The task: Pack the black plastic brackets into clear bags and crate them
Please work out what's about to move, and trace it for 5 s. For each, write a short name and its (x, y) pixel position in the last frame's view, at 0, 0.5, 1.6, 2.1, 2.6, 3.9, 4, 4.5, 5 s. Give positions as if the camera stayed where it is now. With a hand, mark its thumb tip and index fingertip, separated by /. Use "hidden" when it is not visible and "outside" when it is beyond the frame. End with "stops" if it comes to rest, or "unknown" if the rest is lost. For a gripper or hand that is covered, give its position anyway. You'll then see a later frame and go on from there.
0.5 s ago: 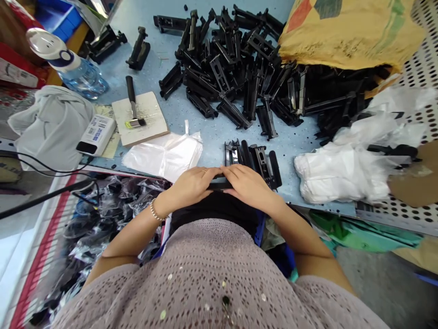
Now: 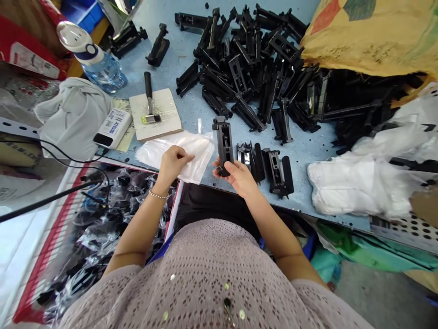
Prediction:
black plastic bracket: (224, 146) (205, 139) (206, 168) (134, 224) hidden hidden hidden hidden hidden
black plastic bracket: (245, 158) (245, 158) (245, 158) (245, 158) (242, 165) (194, 172) (203, 163) (108, 223) hidden
black plastic bracket: (257, 163) (257, 163) (257, 163) (257, 163) (257, 163) (257, 163) (257, 163) (257, 163) (243, 167)
clear plastic bag: (192, 157) (186, 158) (198, 159) (135, 223) hidden hidden hidden hidden hidden
clear plastic bag: hidden hidden hidden hidden hidden (188, 147) (197, 155) (103, 218) hidden
left hand: (192, 155)/(187, 157) (191, 156)/(182, 156) (189, 177)/(203, 156) (143, 230)/(146, 215) unknown
right hand: (225, 162)/(219, 161) (206, 149)/(202, 153) (208, 177)/(207, 181) (220, 185)/(217, 174) (244, 178)/(250, 168) (201, 179)/(200, 182) (203, 172)/(203, 174) (235, 167)/(224, 158) (251, 157)/(244, 154)

